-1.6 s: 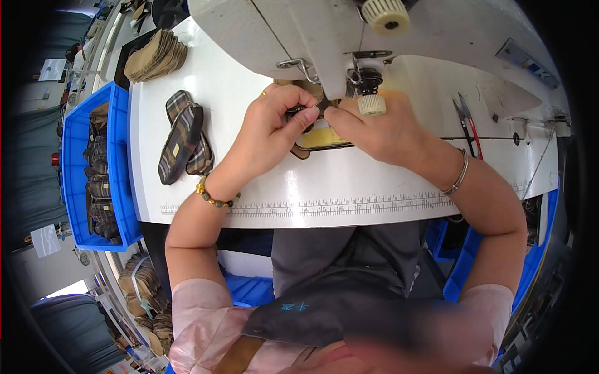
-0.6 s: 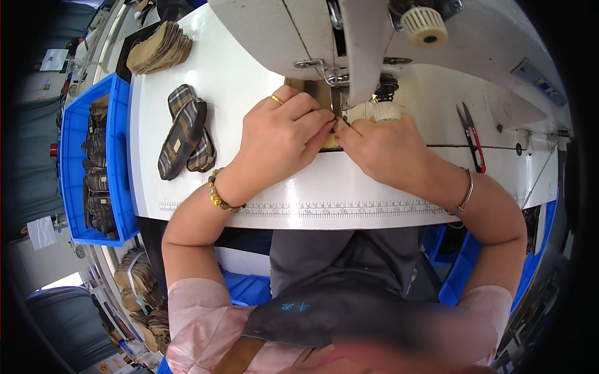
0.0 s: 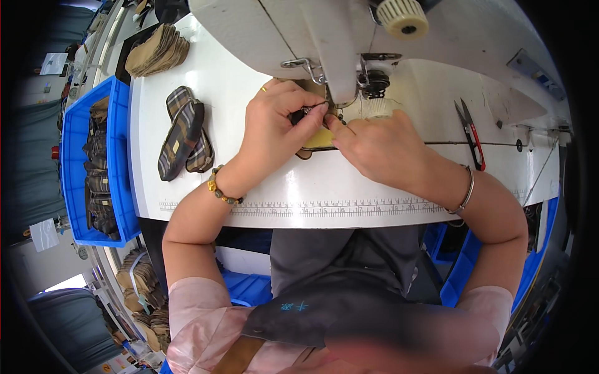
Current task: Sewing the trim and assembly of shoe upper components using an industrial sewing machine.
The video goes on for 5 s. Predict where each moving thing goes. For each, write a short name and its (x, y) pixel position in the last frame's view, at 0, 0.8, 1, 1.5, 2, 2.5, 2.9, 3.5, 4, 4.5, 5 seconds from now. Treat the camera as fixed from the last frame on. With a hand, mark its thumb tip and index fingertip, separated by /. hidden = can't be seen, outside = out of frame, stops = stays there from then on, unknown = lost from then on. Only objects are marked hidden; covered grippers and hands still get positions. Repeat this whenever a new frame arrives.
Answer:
plaid zippered pouch with tan lining: (311, 101) (316, 93) (317, 90) (313, 106) (313, 113) (317, 92) (296, 84) (310, 94) (311, 99) (311, 100) (260, 78)
left hand: (318, 115)/(320, 107) (321, 124)/(329, 114) (322, 107)/(328, 98) (308, 106)/(321, 94) (315, 108)/(323, 99) (305, 113)/(326, 101) (311, 104)/(325, 92) (294, 110)/(318, 88) (296, 108)/(322, 88) (302, 113)/(321, 88) (306, 116)/(329, 93)
right hand: (351, 141)/(337, 119) (352, 144)/(348, 135) (352, 130)/(341, 115) (354, 131)/(355, 129) (355, 131)/(356, 129) (352, 130)/(346, 122) (351, 121)/(341, 109) (349, 124)/(347, 120) (350, 124)/(347, 119) (352, 124)/(354, 123) (348, 124)/(353, 123)

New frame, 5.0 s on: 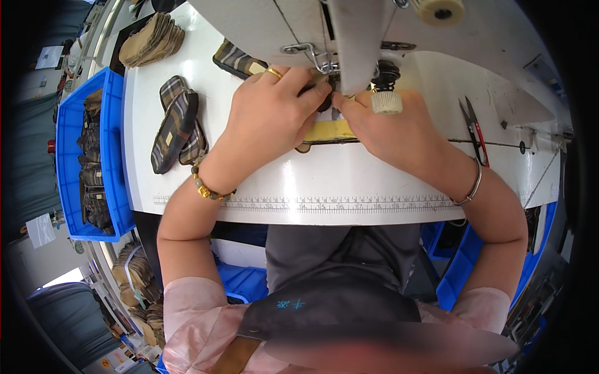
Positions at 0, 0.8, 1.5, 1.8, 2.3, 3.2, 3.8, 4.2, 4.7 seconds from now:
left hand: (305, 107)/(329, 84) (301, 108)/(320, 88) (307, 103)/(322, 85) (307, 105)/(320, 93) (307, 109)/(320, 95) (302, 95)/(314, 86) (300, 93)/(316, 77) (305, 95)/(325, 85) (313, 104)/(324, 90)
right hand: (349, 116)/(354, 116) (351, 115)/(354, 115) (361, 114)/(361, 113) (366, 110)/(363, 108) (361, 110)/(359, 107) (353, 99)/(346, 89) (357, 94)/(343, 84) (360, 95)/(359, 95) (365, 106)/(348, 89)

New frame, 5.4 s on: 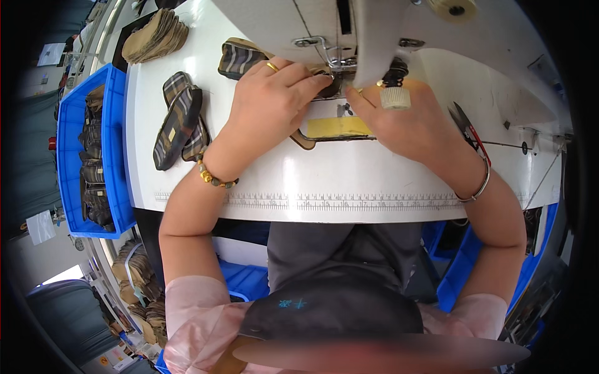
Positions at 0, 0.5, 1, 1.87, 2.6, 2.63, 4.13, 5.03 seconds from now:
plaid zippered pouch with tan lining: (260, 62) (253, 67) (253, 75) (240, 83) (272, 185) (278, 192) (333, 239) (494, 281)
left hand: (305, 93)/(327, 79) (307, 100)/(324, 82) (312, 103)/(325, 82) (309, 85)/(323, 69) (323, 215)/(336, 212) (329, 223)/(340, 221) (264, 245)/(279, 236) (289, 229)/(295, 218)
right hand: (361, 109)/(369, 107) (366, 112)/(369, 112) (362, 108)/(365, 108) (360, 104)/(362, 105) (338, 204)/(336, 202) (339, 208)/(336, 206) (387, 238)/(394, 211) (503, 315)/(522, 296)

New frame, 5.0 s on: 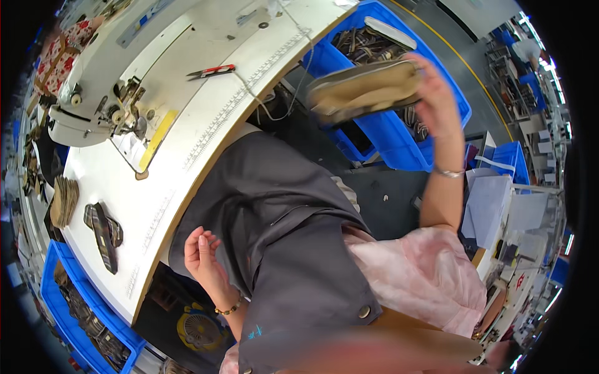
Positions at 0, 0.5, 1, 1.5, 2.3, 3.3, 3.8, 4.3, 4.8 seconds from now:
dark plaid piece with label: (104, 237) (104, 237) (103, 247) (113, 304) (108, 298) stops
brown plaid piece: (109, 227) (109, 227) (91, 234) (96, 292) stops
stack of tan lining pieces: (64, 201) (64, 201) (64, 201) (64, 201) (83, 205) (85, 206) (84, 207) (93, 198) (85, 197)
left hand: (200, 238)/(198, 229) (193, 236)/(188, 227) (127, 213)/(109, 209) (108, 263)/(99, 265) (113, 204)/(92, 190) (97, 239)/(93, 232) (77, 229)/(78, 223) (113, 223)/(96, 212) (96, 180)/(85, 179)
right hand: (414, 83)/(405, 56) (413, 77)/(414, 70) (212, 105)/(204, 100) (190, 144)/(183, 138) (195, 148)/(187, 141) stops

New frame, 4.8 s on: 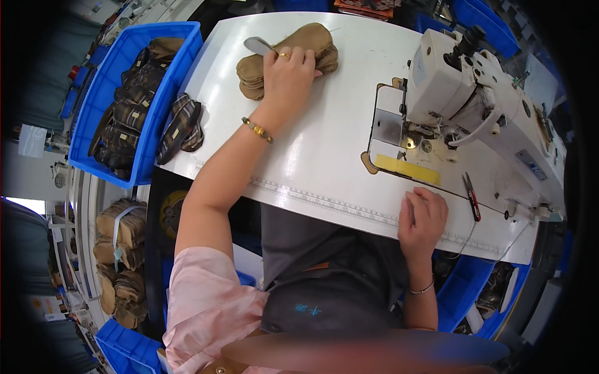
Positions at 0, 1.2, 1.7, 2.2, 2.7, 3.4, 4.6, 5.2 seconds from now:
stack of tan lining pieces: (288, 62) (268, 44) (266, 47) stops
single tan oval lining piece: hidden hidden (259, 37) (308, 120) (323, 155) stops
bundle of dark plaid pieces: hidden hidden hidden hidden hidden (135, 123) (131, 125) (123, 100)
left hand: (315, 71)/(311, 55) (266, 45)/(265, 43) (268, 40)/(262, 35) (331, 133)/(333, 120) (165, 77)/(153, 76) (138, 112)/(108, 127) (134, 116)/(121, 134) (121, 86)/(119, 81)
right hand: (405, 204)/(410, 196) (405, 200)/(410, 194) (408, 199)/(411, 193) (407, 198)/(411, 190) (359, 214)/(374, 179) (364, 213)/(378, 179) (372, 211)/(381, 180) (372, 206)/(382, 178)

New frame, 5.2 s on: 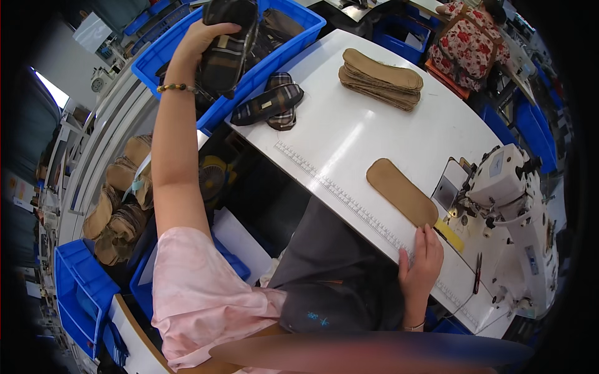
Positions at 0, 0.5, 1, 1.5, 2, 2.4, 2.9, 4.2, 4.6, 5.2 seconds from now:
single tan oval lining piece: (402, 193) (402, 193) (402, 193) (402, 193) (402, 193) (402, 193) (402, 193) (417, 188) (416, 186) (425, 182)
bundle of dark plaid pieces: (227, 45) (298, 91) (292, 90) stops
stack of plaid pieces with labels: hidden hidden (192, 91) (189, 93) (200, 87) (234, 32) (283, 74) (322, 89) stops
single plaid piece with label: hidden hidden hidden hidden hidden (235, 23) (285, 68) (400, 199) (406, 201) (414, 221)
left hand: (240, 31)/(236, 25) (312, 71)/(298, 48) (216, 92)/(192, 70) (196, 112)/(198, 70) (196, 102)/(192, 86) (209, 41)/(216, 43) (260, 74)/(248, 69) (429, 216)/(425, 212) (432, 210)/(427, 209) (439, 224)/(455, 210)
right hand: (403, 250)/(422, 230) (401, 250)/(419, 229) (405, 249)/(419, 229) (403, 252)/(420, 230) (404, 251)/(421, 230) (403, 251)/(420, 230) (402, 250)/(420, 229) (418, 244)/(423, 239) (424, 240)/(427, 241) (440, 223)/(432, 229)

